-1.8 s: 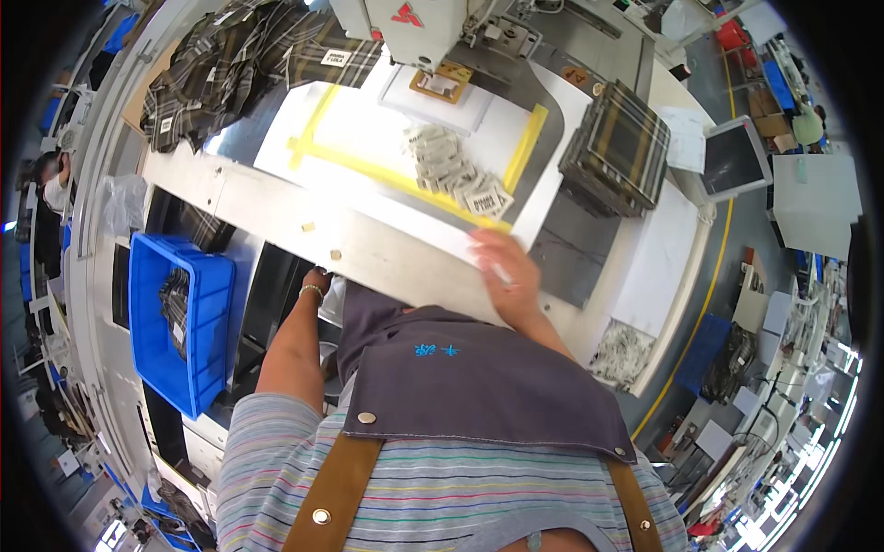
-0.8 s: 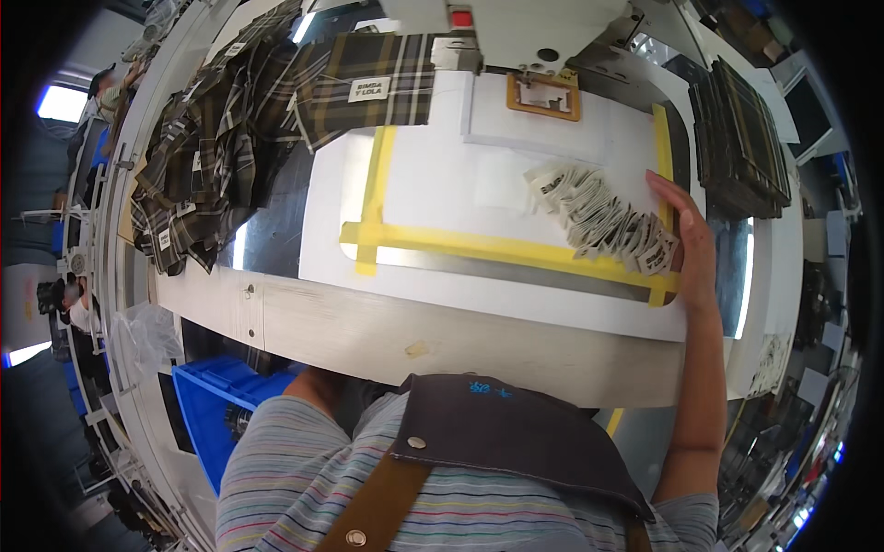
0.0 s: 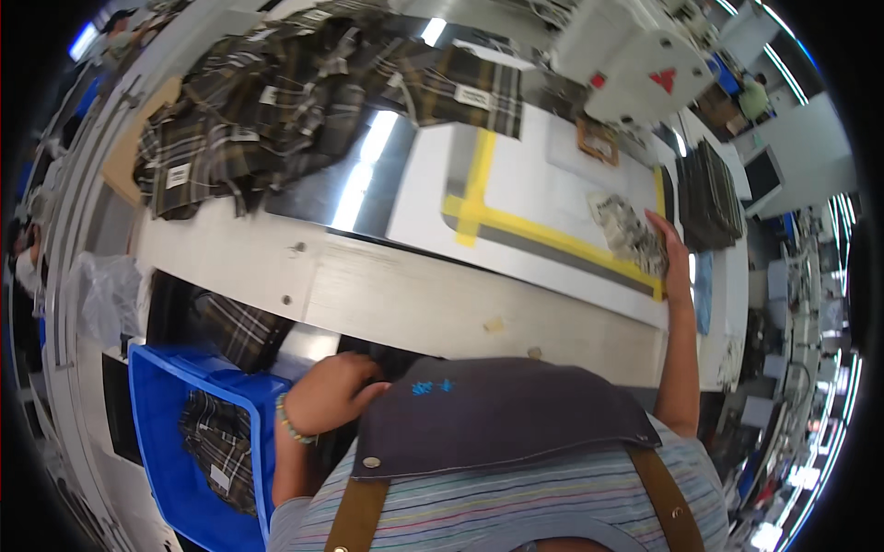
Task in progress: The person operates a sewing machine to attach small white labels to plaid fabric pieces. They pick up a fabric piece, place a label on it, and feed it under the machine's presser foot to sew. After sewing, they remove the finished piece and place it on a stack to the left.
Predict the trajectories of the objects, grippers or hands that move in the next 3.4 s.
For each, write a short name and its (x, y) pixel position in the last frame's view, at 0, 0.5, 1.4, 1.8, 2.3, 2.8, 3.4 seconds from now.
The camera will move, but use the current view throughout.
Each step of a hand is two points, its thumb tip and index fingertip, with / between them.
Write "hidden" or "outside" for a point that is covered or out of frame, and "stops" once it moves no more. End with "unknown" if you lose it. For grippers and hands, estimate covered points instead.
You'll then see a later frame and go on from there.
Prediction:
pile of white printed labels: (630, 232) (630, 232) (630, 232) (617, 216) (654, 206) stops
left hand: (385, 391)/(377, 382) (559, 215)/(575, 177) (573, 244)/(611, 185) (581, 241)/(613, 188) (559, 156)/(574, 140) (558, 174)/(577, 171) (544, 218)/(570, 198)
right hand: (671, 231)/(650, 217) (648, 234)/(643, 197) (677, 248)/(678, 218) (588, 246)/(614, 192) (578, 228)/(573, 204) (576, 218)/(577, 211) (619, 171)/(615, 173)

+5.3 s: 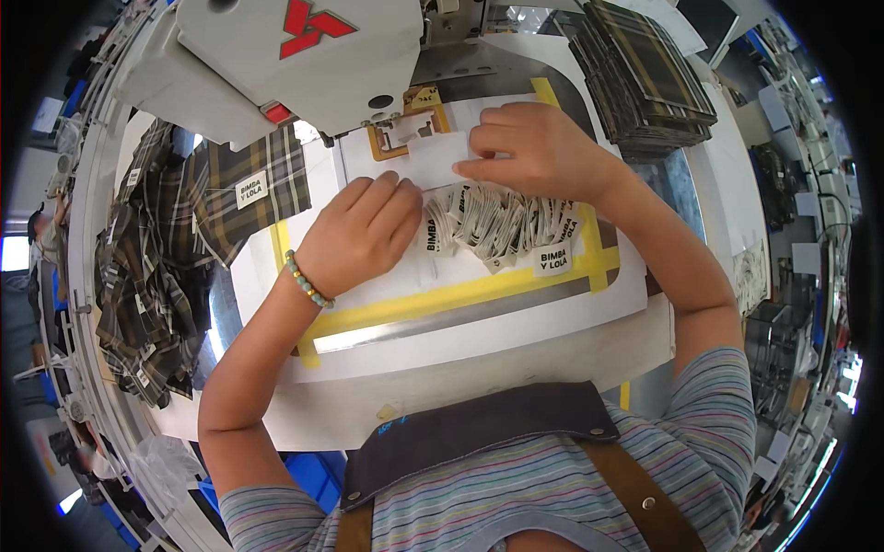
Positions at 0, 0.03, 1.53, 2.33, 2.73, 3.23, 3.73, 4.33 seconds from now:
pile of white printed labels: (497, 224) (497, 224) (497, 224) (497, 224) (497, 224) (497, 224) (497, 224) (474, 255)
small white paper slip: (437, 161) (436, 158) (425, 156) (419, 138) (412, 133) stops
left hand: (393, 216)/(411, 194) (390, 217)/(409, 193) (396, 216)/(412, 176) (407, 229)/(416, 173) (403, 230)/(407, 170) (411, 220)/(414, 156) (382, 207)/(402, 158) (434, 256)/(433, 226)
right hand: (480, 176)/(471, 173) (481, 173)/(473, 169) (471, 152)/(460, 145) (473, 161)/(461, 145) (473, 189)/(446, 154) (467, 182)/(440, 148) (569, 261)/(566, 149) (466, 308)/(450, 213)

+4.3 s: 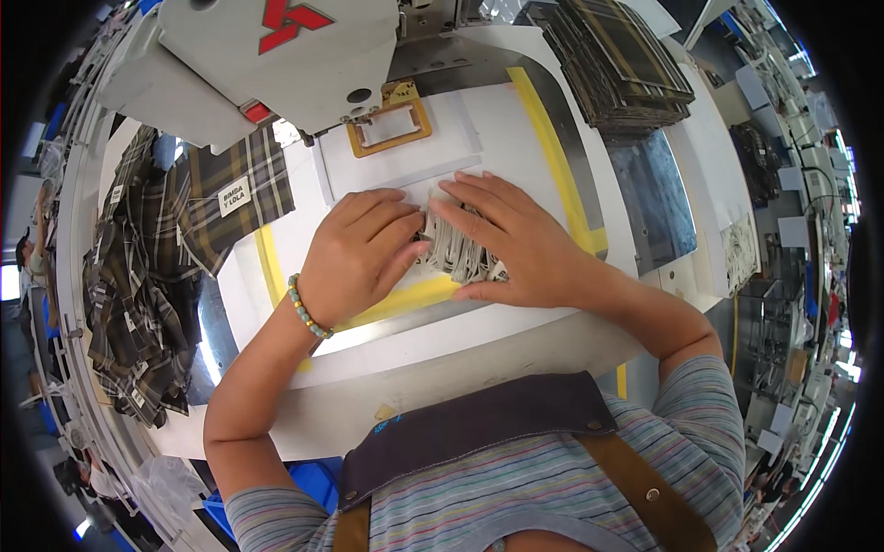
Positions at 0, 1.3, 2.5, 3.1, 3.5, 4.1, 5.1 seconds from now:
pile of white printed labels: (463, 243) (476, 235) (476, 235) (476, 235) (476, 235) (485, 244) (488, 251)
dark plaid fabric piece: hidden hidden hidden (634, 39) (626, 32) (621, 23) (473, 105)
left hand: (422, 249)/(419, 218) (396, 215)/(384, 160) (402, 210)/(389, 150) (341, 215)/(340, 179) (262, 202)/(247, 162) (444, 286)/(447, 209) (419, 178)/(436, 157)
right hand: (458, 299)/(435, 204) (436, 182)/(429, 132) (439, 193)/(413, 144) (544, 129)/(527, 95) (640, 80)/(630, 63) (640, 41)/(637, 29) (535, 146)/(529, 140)

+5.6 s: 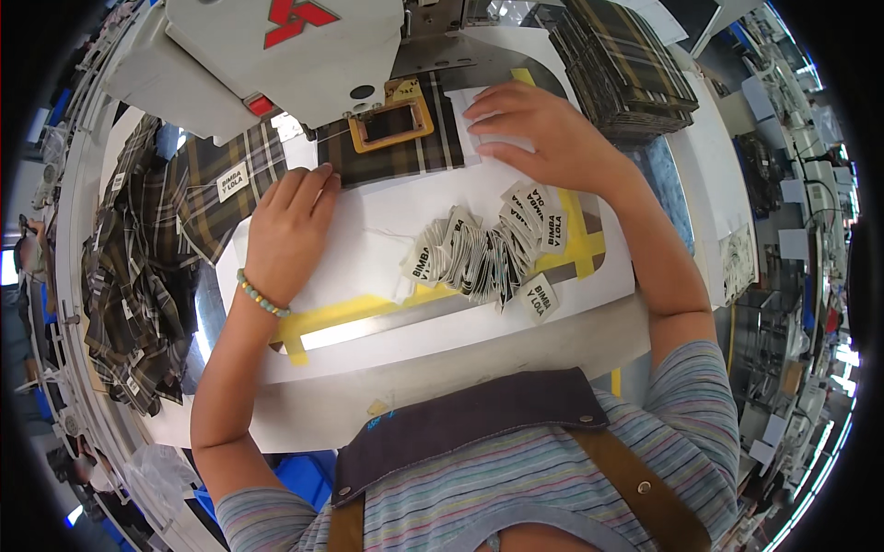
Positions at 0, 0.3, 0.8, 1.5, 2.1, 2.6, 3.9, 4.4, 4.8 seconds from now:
white BIMBA Y LOLA label: (539, 299) (539, 299) (539, 299) (539, 299) (539, 299) (539, 299) (522, 282) (544, 218) (514, 226)
left hand: (321, 204)/(333, 177) (333, 218)/(347, 182) (326, 224)/(338, 194) (333, 227)/(344, 194) (328, 230)/(338, 195) (325, 226)/(336, 195) (409, 288)/(435, 218) (471, 302)/(481, 199) (463, 261)/(473, 178)
right hand: (487, 155)/(469, 132) (486, 167)/(459, 134) (497, 177)/(460, 143) (496, 191)/(462, 153) (504, 176)/(471, 154) (540, 175)/(505, 113) (530, 285)/(530, 267) (546, 221)/(554, 213) (524, 227)/(529, 219)

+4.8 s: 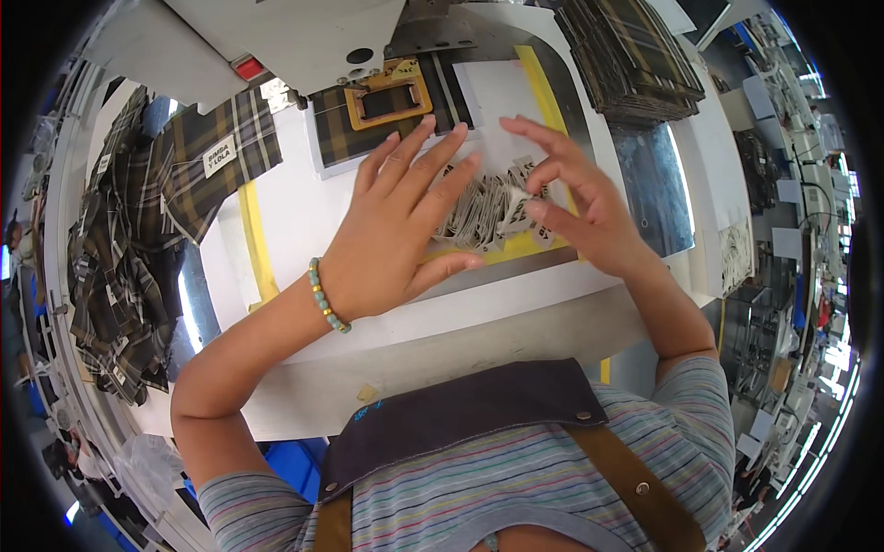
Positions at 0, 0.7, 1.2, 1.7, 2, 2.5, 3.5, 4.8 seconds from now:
white BIMBA Y LOLA label: (519, 201) (404, 143) (398, 137) (397, 98) (392, 101) (393, 102) (379, 103) (378, 108)
left hand: (460, 239)/(474, 151) (382, 141)/(379, 113) (377, 142)/(368, 111) (359, 149)/(363, 128) (379, 164)/(385, 125) (384, 166)/(378, 114) (366, 159)/(359, 113) (350, 173)/(342, 125)
right hand: (526, 205)/(531, 197) (418, 126)/(408, 111) (416, 133)/(411, 125) (410, 83)/(408, 77) (401, 87)/(401, 81) (402, 92)/(396, 90) (426, 113)/(387, 113) (411, 123)/(382, 116)

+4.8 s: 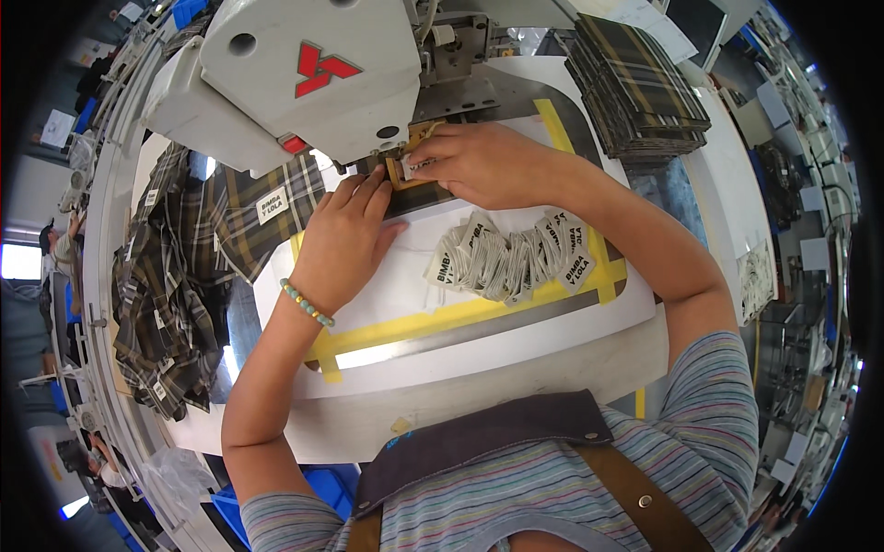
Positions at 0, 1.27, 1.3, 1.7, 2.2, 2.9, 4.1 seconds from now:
white BIMBA Y LOLA label: (416, 167) (396, 179) stops
left hand: (393, 226)/(384, 182) (364, 222)/(375, 186) (366, 222)/(378, 186) (381, 210)/(392, 173) (382, 212)/(398, 177) (380, 195)/(391, 160) (380, 189)/(364, 169)
right hand: (446, 181)/(420, 174) (525, 115)/(515, 105) (525, 115)/(514, 105) (530, 117)/(516, 108) (529, 121)/(518, 111) (527, 127)/(511, 116) (489, 199)/(487, 171)

